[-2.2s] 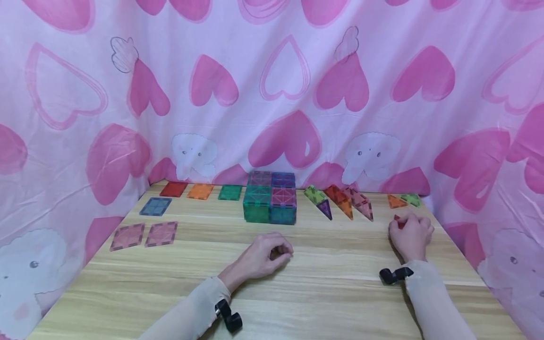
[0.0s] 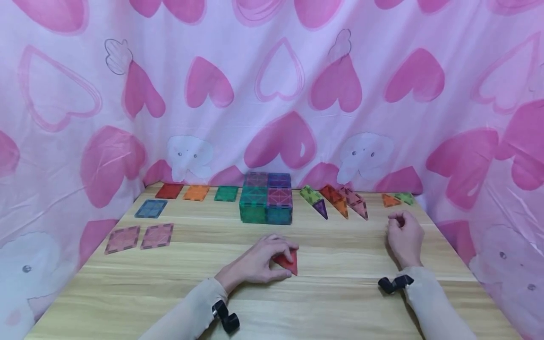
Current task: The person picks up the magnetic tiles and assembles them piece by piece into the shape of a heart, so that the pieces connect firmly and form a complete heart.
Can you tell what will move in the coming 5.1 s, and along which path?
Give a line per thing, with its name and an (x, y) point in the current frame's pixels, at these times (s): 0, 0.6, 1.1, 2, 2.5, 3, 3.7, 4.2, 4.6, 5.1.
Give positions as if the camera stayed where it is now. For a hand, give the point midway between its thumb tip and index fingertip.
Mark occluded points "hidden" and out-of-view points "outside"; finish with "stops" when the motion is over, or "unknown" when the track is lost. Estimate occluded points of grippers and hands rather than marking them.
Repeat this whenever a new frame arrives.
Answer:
red triangle magnetic tile: (290, 262) (279, 253) (279, 252) (280, 252) (279, 251) (280, 251) (280, 251) stops
orange triangle magnetic tile: (389, 200) (385, 202) (388, 210) (395, 227) (372, 232) (333, 243) (299, 251) (294, 251) stops
left hand: (292, 272) (291, 257) stops
right hand: (394, 219) (383, 204) (384, 208) (390, 222) (377, 228) (338, 243) (305, 253) (300, 253) (304, 247) (347, 231)

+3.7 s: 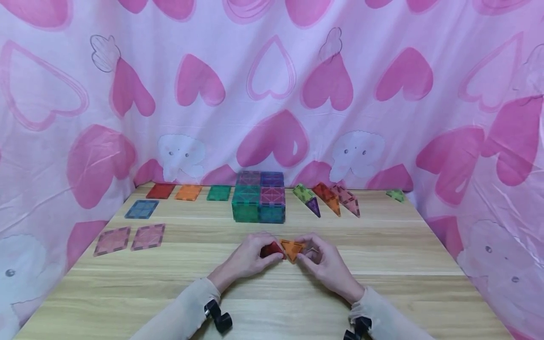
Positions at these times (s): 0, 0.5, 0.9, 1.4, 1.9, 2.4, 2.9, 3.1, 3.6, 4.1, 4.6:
lime green triangle magnetic tile: (397, 195) (397, 195) (397, 195) (397, 195) (397, 195) (397, 195) (394, 195) (392, 203) (398, 212) (377, 222) (325, 243)
right hand: (298, 251) (293, 252) (297, 245) (339, 229) (389, 213) (398, 206) (392, 202) (391, 207) (393, 211) (374, 225) (322, 249)

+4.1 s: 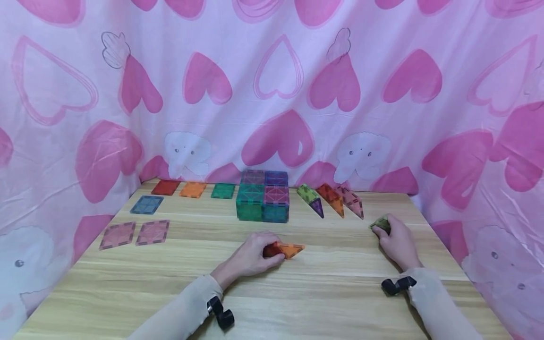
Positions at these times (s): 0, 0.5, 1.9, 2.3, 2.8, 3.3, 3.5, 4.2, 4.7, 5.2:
red triangle magnetic tile: (272, 250) (272, 250) (278, 252) (278, 252) (289, 255) stops
orange triangle magnetic tile: (290, 249) (289, 249) (293, 249) (294, 249) (305, 252) stops
lime green triangle magnetic tile: (381, 225) (328, 244) (309, 254) (310, 252) (321, 255) stops
pink square magnetic tile: (153, 232) (153, 232) (153, 232) (153, 232) (165, 230) (167, 228) (180, 235) (200, 246) (214, 246) (256, 245)
left hand: (285, 257) (285, 257) (281, 251) (242, 235) (179, 226) (176, 232) (190, 239) (212, 245) (221, 241) (254, 246)
right hand: (378, 227) (325, 249) (308, 259) (310, 259) (320, 262) stops

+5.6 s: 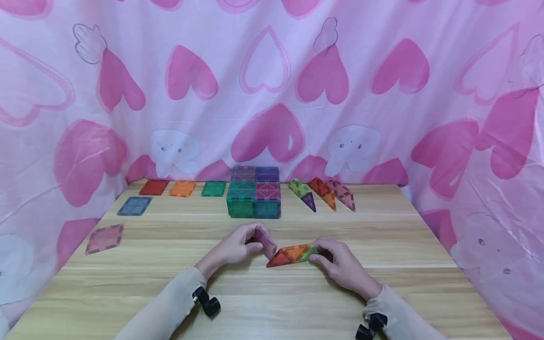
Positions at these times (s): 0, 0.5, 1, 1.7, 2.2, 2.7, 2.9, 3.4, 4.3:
red triangle magnetic tile: (280, 259) (279, 259) (280, 263) (280, 264) (281, 265) (281, 265) (281, 265) (281, 265) (276, 270)
pink square magnetic tile: (265, 244) (269, 244) (270, 248) (271, 249) (271, 251) stops
pink trapezoid of magnetic triangles: (343, 194) (343, 194) (343, 194) (342, 191) (358, 196) (368, 214) (348, 220) (304, 231) (291, 236)
right hand: (310, 259) (310, 260) (329, 230) (352, 193) (372, 200) (385, 222) (367, 222) (320, 228) (303, 234)

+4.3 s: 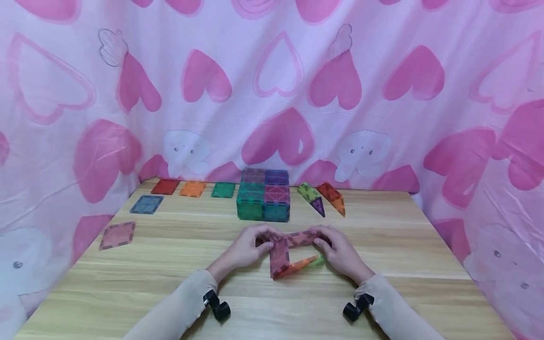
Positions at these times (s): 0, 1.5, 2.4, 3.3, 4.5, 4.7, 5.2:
lime green triangle magnetic tile: (316, 262) (321, 266) (321, 273) stops
pink square magnetic tile: (117, 235) (117, 235) (117, 235) (136, 233) (241, 238) (267, 237) (306, 241)
left hand: (279, 242) (281, 240) (212, 218) (138, 232) (235, 240) (261, 238) (300, 241)
right hand: (312, 238) (320, 246) (323, 248) (322, 252) stops

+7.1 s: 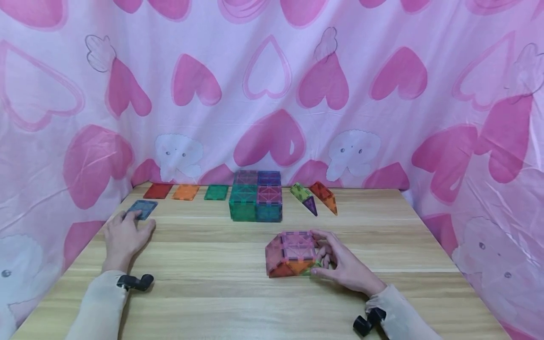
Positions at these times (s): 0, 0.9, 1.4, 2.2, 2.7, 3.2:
blue square magnetic tile: (140, 210) (180, 214) (235, 231) (315, 234) (318, 248) (316, 251)
left hand: (142, 217) (170, 213) (223, 232) (305, 231) (318, 241) (307, 242)

